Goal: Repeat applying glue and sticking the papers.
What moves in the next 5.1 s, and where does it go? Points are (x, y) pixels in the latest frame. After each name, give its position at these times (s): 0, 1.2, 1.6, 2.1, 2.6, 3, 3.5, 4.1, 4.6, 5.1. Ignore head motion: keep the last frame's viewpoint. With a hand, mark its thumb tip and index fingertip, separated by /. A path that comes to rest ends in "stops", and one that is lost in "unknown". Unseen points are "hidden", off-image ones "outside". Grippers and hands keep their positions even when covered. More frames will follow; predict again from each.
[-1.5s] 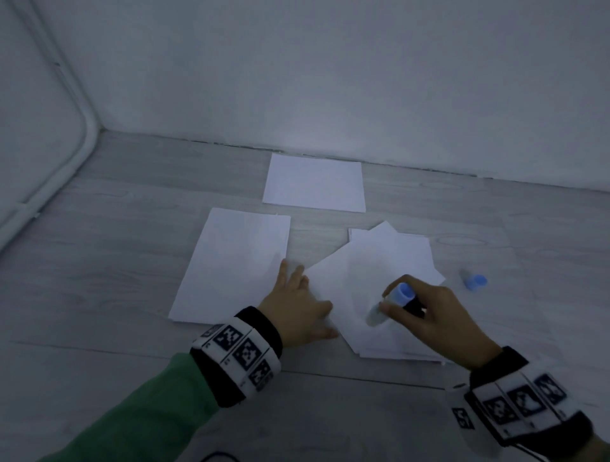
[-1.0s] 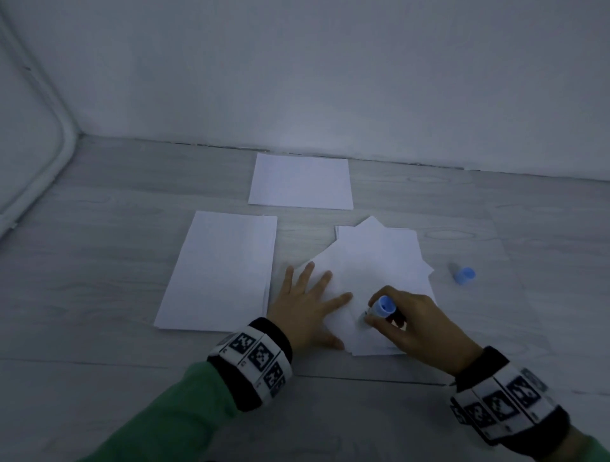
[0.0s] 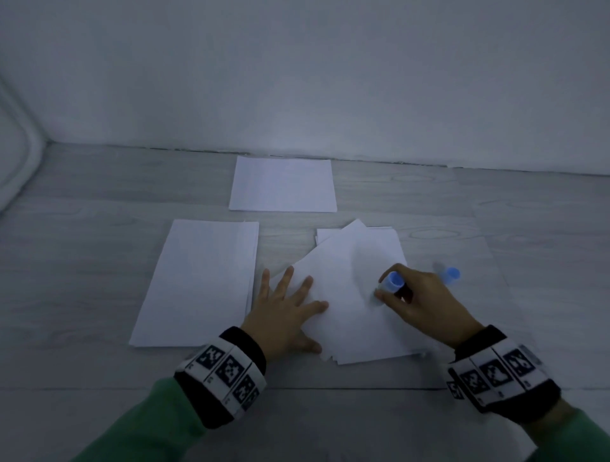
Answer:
glue stick with blue base: (388, 288) (392, 237) (437, 254) (464, 295) (471, 297) stops
white paper sheet: (345, 286) (345, 286) (345, 286) (348, 285) (352, 291) (350, 305) (306, 329) stops
white paper sheet: (200, 280) (200, 280) (200, 280) (200, 280) (200, 280) (200, 280) (198, 278) (188, 263) (326, 232) (336, 279)
left hand: (323, 348)/(326, 298) (367, 298)/(370, 260) (367, 299)/(371, 260) (309, 260)/(300, 241) (305, 257)/(302, 257) (293, 259)/(290, 256) (229, 348)/(241, 294) (203, 258)/(196, 279) (262, 247)/(261, 243) (283, 301)/(278, 315)
right hand: (377, 293)/(386, 292) (383, 241)/(391, 239) (427, 257)/(434, 257) (451, 305)/(459, 294) (472, 294)/(517, 274) (331, 328)/(334, 306) (340, 317)/(321, 281) (313, 296)/(329, 246) (371, 235)/(367, 230) (391, 258)/(395, 261)

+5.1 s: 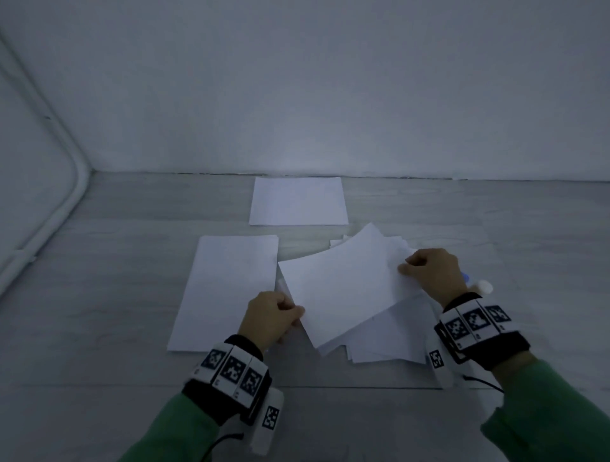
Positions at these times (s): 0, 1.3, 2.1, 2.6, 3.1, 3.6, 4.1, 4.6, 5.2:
white paper sheet: (350, 284) (349, 292) (356, 290) (350, 250) (303, 181) (298, 201) stops
white paper sheet: hidden hidden hidden (383, 325) (383, 325) (383, 325) (383, 325) (379, 298) (379, 292)
left hand: (301, 306)/(297, 318) (347, 336)/(327, 267) (346, 342)/(325, 273) (330, 262)/(286, 229) (258, 183)/(246, 178) (261, 202)/(253, 200) (309, 248)/(305, 234) (345, 306)/(343, 312) (338, 305)/(335, 301)
right hand: (401, 264)/(405, 268) (340, 315)/(337, 263) (382, 273)/(394, 274) (386, 220)/(395, 220) (349, 181)/(349, 181) (344, 200)/(345, 200) (345, 233)/(351, 226) (376, 317)/(372, 292) (379, 318)/(375, 294)

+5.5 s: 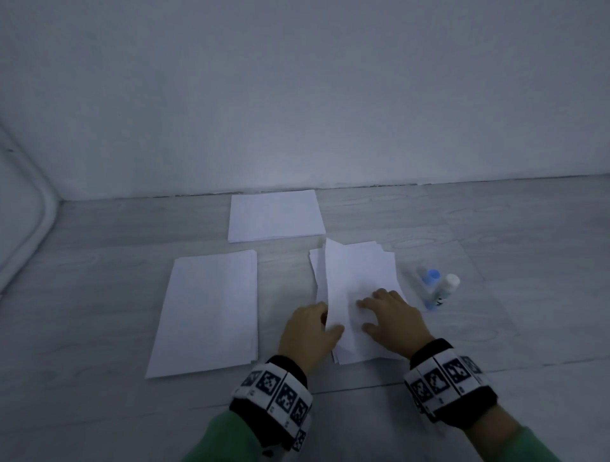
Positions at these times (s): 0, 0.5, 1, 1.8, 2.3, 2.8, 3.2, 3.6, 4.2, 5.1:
glue stick with blue base: (442, 291) (442, 291) (429, 267) (270, 278) (315, 262) (352, 248) (279, 285) (278, 301) (308, 338) (390, 297)
white paper sheet: (362, 295) (338, 290) (334, 306) (341, 302) stops
left hand: (340, 320)/(329, 324) (285, 292)/(286, 284) (283, 306)/(280, 276) (288, 338)/(267, 300) (290, 338)/(267, 301) (291, 337)/(267, 297) (291, 338)/(266, 300) (291, 338)/(266, 298) (292, 359)/(265, 299) (293, 359)/(267, 299)
right hand: (360, 320)/(356, 296) (422, 288)/(458, 261) (415, 275)/(424, 280) (263, 281)/(272, 276) (308, 265)/(318, 261) (347, 250)/(356, 245) (272, 289)/(282, 283) (269, 308)/(280, 299) (301, 344)/(309, 336) (387, 303)/(393, 298)

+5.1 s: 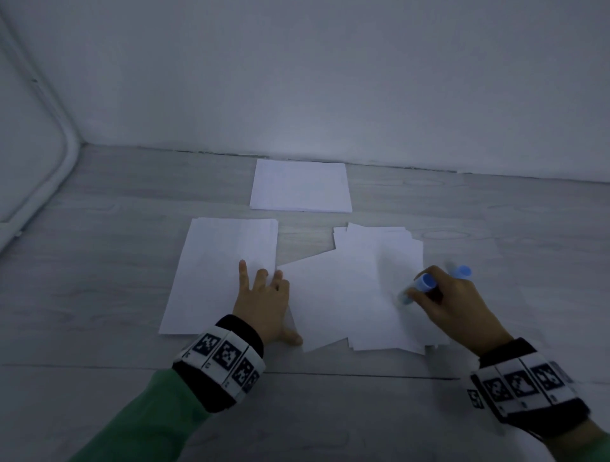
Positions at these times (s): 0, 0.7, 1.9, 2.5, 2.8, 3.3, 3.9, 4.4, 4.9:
glue stick with blue base: (417, 289) (428, 230) (405, 251) (408, 260) (423, 278) (486, 273) (483, 288) stops
white paper sheet: (223, 272) (223, 272) (223, 272) (223, 272) (223, 272) (223, 272) (223, 272) (226, 271) (230, 250)
left hand: (306, 336)/(284, 273) (361, 285)/(353, 254) (385, 302)/(382, 276) (387, 302)/(382, 274) (387, 301)/(381, 274) (384, 292)/(383, 270) (293, 291)/(290, 249) (246, 334)/(255, 288) (225, 253)/(217, 262)
right hand: (412, 294)/(421, 290) (421, 231)/(427, 230) (399, 255)/(409, 251) (400, 263)/(412, 261) (414, 282)/(426, 280) (477, 282)/(480, 268) (464, 296)/(507, 264) (330, 305)/(316, 283) (313, 297)/(319, 255)

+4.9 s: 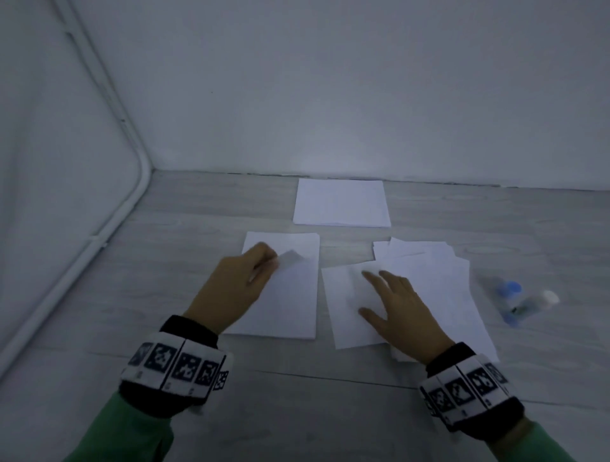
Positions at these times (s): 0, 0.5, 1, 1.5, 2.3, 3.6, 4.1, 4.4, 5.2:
white paper sheet: (281, 259) (377, 246) (396, 295) (395, 299) (393, 300) (396, 300) (386, 210) (344, 185) (340, 203)
left hand: (278, 262)/(271, 269) (315, 225)/(313, 225) (335, 278)/(331, 285) (335, 280)/(327, 284) (342, 282)/(321, 264) (373, 343)/(367, 274) (340, 215)/(313, 191) (302, 176)/(299, 177) (305, 199)/(292, 189)
right hand: (356, 306)/(361, 267) (432, 253)/(420, 252) (455, 292)/(459, 297) (451, 298)/(458, 304) (437, 295)/(449, 274) (427, 290)/(439, 288) (447, 201)/(448, 204) (391, 191)/(387, 188) (378, 198)/(381, 189)

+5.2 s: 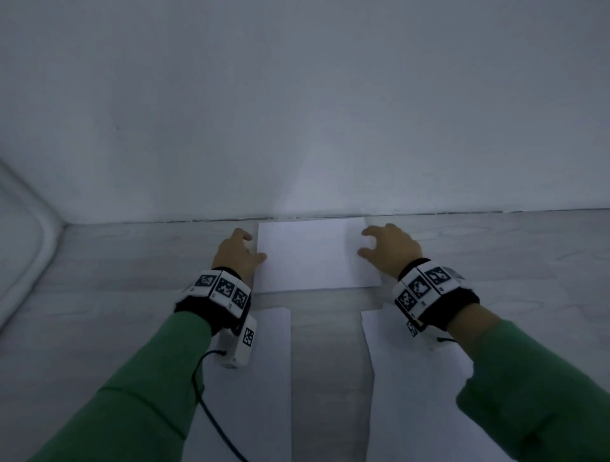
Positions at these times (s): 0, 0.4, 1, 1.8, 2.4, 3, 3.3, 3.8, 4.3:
glue stick with blue base: (603, 425) (603, 425) (603, 425) (590, 411) (393, 367) (348, 362) (385, 339) (430, 319) (337, 409)
white paper sheet: (419, 391) (419, 391) (435, 385) (399, 390) (397, 415) stops
left hand: (267, 254)/(250, 239) (361, 395)/(350, 359) (408, 436)/(397, 412) (335, 353)/(336, 329) (345, 446)/(313, 372) (350, 445)/(314, 371) (349, 447)/(313, 370) (350, 447)/(313, 371) (342, 451)/(314, 381)
right hand: (360, 246)/(363, 230) (428, 397)/(422, 370) (452, 432)/(440, 393) (550, 420)/(572, 410) (381, 359)/(391, 352) (336, 357)/(351, 351) (376, 336)/(390, 333) (421, 317)/(432, 311) (326, 410)/(340, 402)

